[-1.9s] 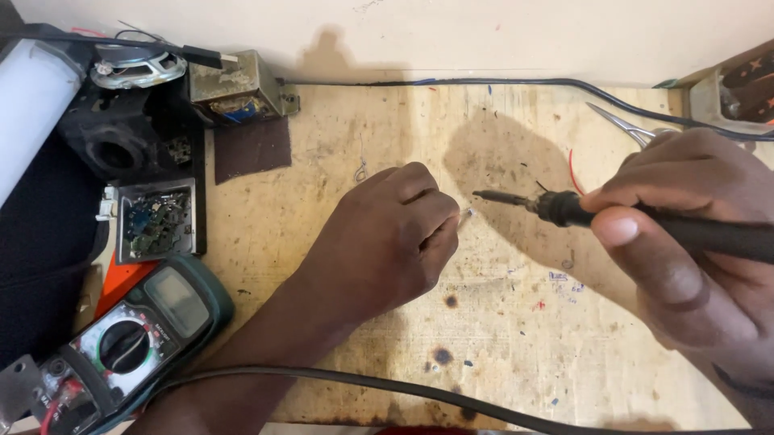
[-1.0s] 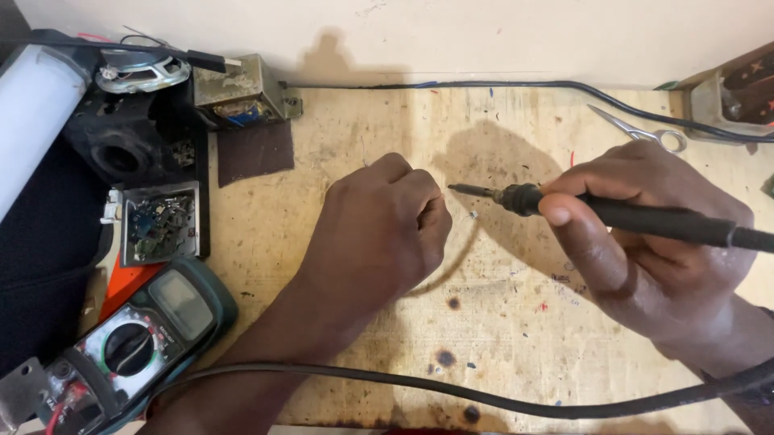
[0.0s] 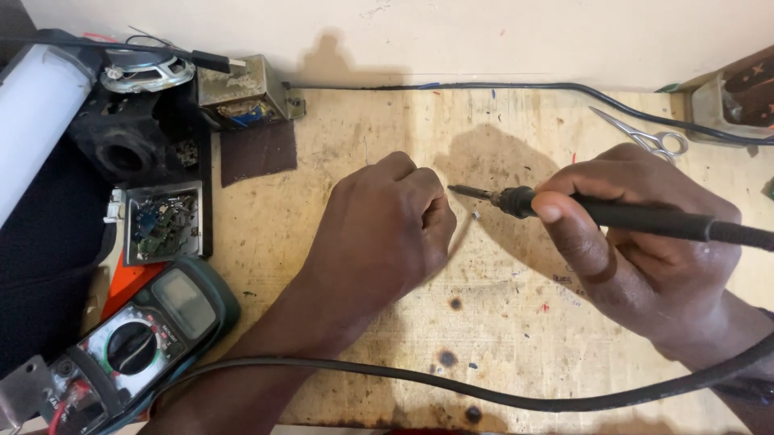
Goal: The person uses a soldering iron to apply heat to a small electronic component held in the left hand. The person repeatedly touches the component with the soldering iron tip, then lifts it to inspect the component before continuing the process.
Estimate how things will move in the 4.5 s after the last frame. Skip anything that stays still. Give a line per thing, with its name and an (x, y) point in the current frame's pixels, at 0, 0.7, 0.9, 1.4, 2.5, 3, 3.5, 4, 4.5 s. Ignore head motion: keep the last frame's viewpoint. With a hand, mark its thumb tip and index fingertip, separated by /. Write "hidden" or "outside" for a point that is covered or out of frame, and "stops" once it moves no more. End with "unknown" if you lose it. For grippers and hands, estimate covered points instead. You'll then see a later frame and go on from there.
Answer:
black soldering iron: (607, 213) (613, 228) (601, 235) (600, 240) (601, 239) (616, 227) (600, 237) (587, 243) (590, 246)
left hand: (443, 201)/(426, 216) (432, 210)/(423, 226) (430, 211)/(423, 227) (430, 211)/(424, 225) (426, 213)/(424, 227) (428, 209)/(420, 223) (429, 212)/(427, 229) (426, 217)/(426, 231) (425, 219)/(425, 230)
right hand: (541, 204)/(543, 204) (545, 218)/(557, 245) (540, 227)/(553, 235) (541, 233)/(545, 228) (543, 230)/(547, 212) (555, 225)/(554, 194) (549, 235)/(546, 218) (536, 243)/(528, 229) (533, 242)/(534, 219)

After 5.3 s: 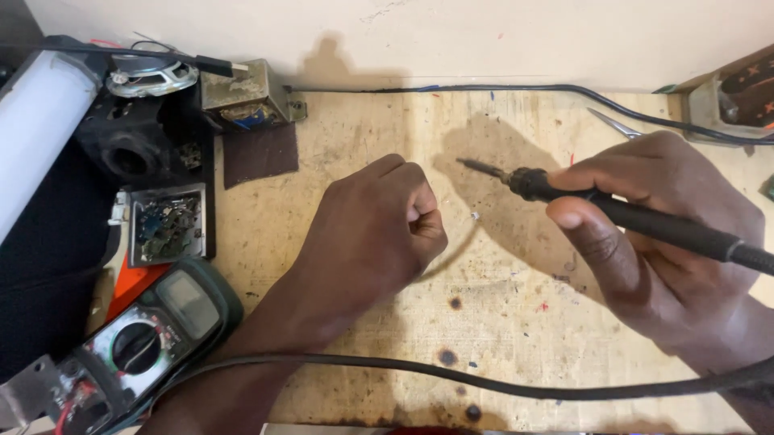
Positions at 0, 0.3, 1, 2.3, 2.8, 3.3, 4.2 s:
black soldering iron: (611, 209) (550, 132) (378, 71) outside outside outside (698, 120)
left hand: (415, 226)/(417, 232) (308, 128)/(302, 131) (218, 130)/(233, 133) (436, 122)/(424, 140) (433, 135)/(428, 148) (429, 136)/(423, 148) (394, 147)/(404, 164)
right hand: (559, 215)/(565, 175) (505, 128)/(496, 148) (316, 71)/(344, 126) outside (756, 37)/(765, 95) outside/(754, 126) outside/(703, 107)

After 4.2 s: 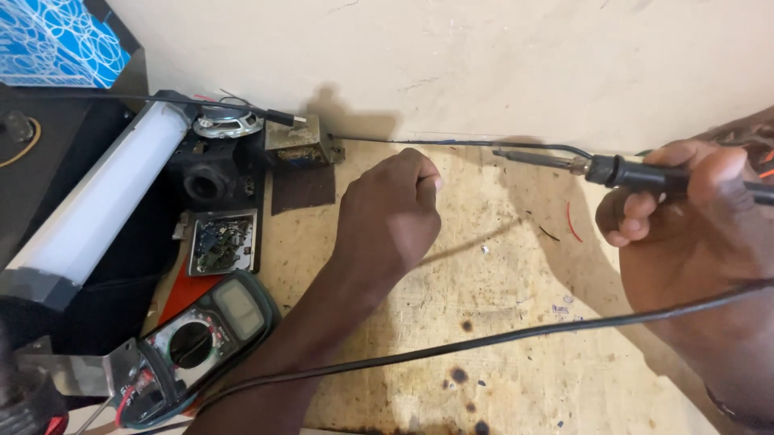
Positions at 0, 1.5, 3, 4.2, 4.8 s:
black soldering iron: (653, 179) (618, 206) (638, 240) (618, 250) (613, 251)
left hand: (418, 187)/(427, 201) (427, 148)/(439, 149) (449, 246)/(440, 262) (449, 250)/(440, 273) (450, 246)/(439, 272)
right hand: (727, 163)/(659, 170) (647, 227)/(630, 207) (601, 237)/(613, 225) (580, 247)/(593, 231) (577, 248)/(590, 232)

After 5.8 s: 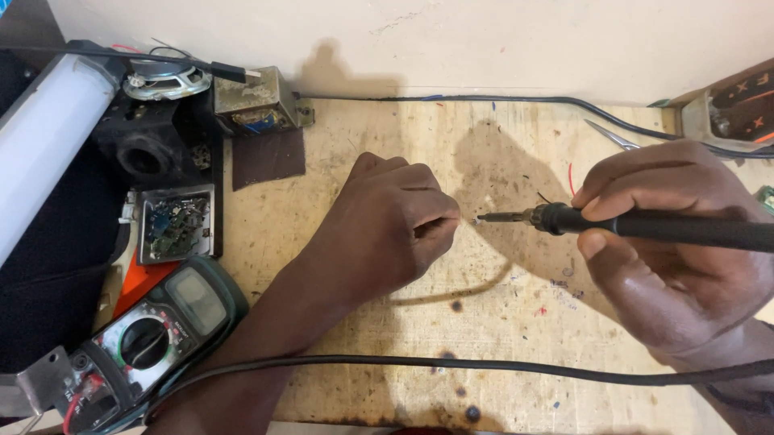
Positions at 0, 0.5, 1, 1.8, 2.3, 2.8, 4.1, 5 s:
black soldering iron: (625, 225) (618, 228) (617, 236) (616, 236) (616, 236) (616, 241) (619, 213) (614, 222)
right hand: (583, 222)/(603, 200) (581, 226)/(592, 208) (584, 234)/(581, 219) (578, 235)/(577, 222) (577, 240)/(575, 228) (581, 247)/(573, 232) (567, 219)/(606, 198) (559, 225)/(591, 206)

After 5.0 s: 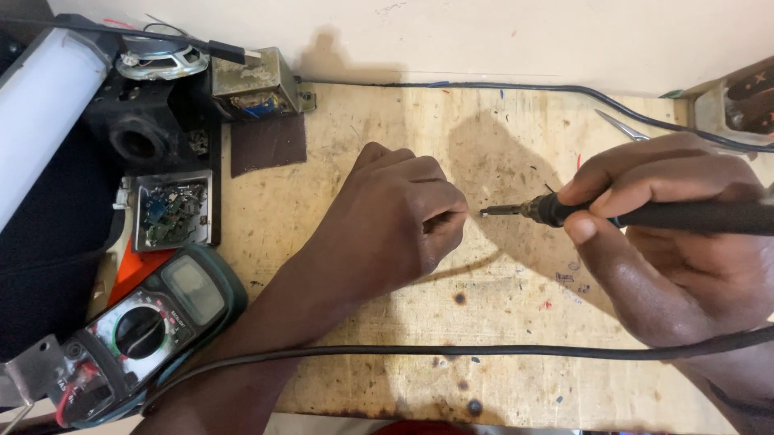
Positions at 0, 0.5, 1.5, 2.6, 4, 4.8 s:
black soldering iron: (631, 215) (630, 215) (640, 218) (648, 217) (635, 228) (628, 230)
left hand: (460, 221)/(462, 221) (458, 223)/(458, 224) (455, 218)/(458, 224) (455, 220)/(463, 223) (455, 217)/(447, 235) (451, 216)/(444, 239)
right hand: (573, 217)/(607, 198) (569, 221)/(597, 205) (584, 223)/(619, 205) (589, 218)/(615, 213) (587, 225)/(623, 214) (582, 236)/(607, 221)

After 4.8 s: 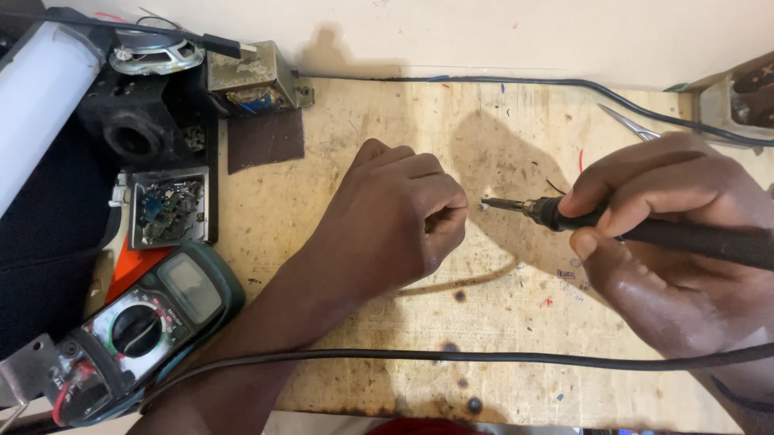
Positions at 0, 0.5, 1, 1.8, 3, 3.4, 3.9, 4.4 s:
black soldering iron: (631, 227) (630, 229) (630, 229) (643, 221) (630, 213) (640, 179) (614, 187) (599, 177)
left hand: (451, 213)/(443, 236) (455, 218)/(452, 230) (452, 213)/(440, 238) (451, 212)/(437, 236) (466, 215)/(463, 227) (467, 200)/(470, 208) (461, 210)/(465, 227) (462, 209)/(468, 214)
right hand: (584, 234)/(609, 218) (581, 238)/(606, 222) (580, 236)/(604, 220) (589, 224)/(635, 214) (573, 207)/(604, 200) (559, 211)/(566, 173) (545, 225)/(549, 185) (548, 197)/(538, 179)

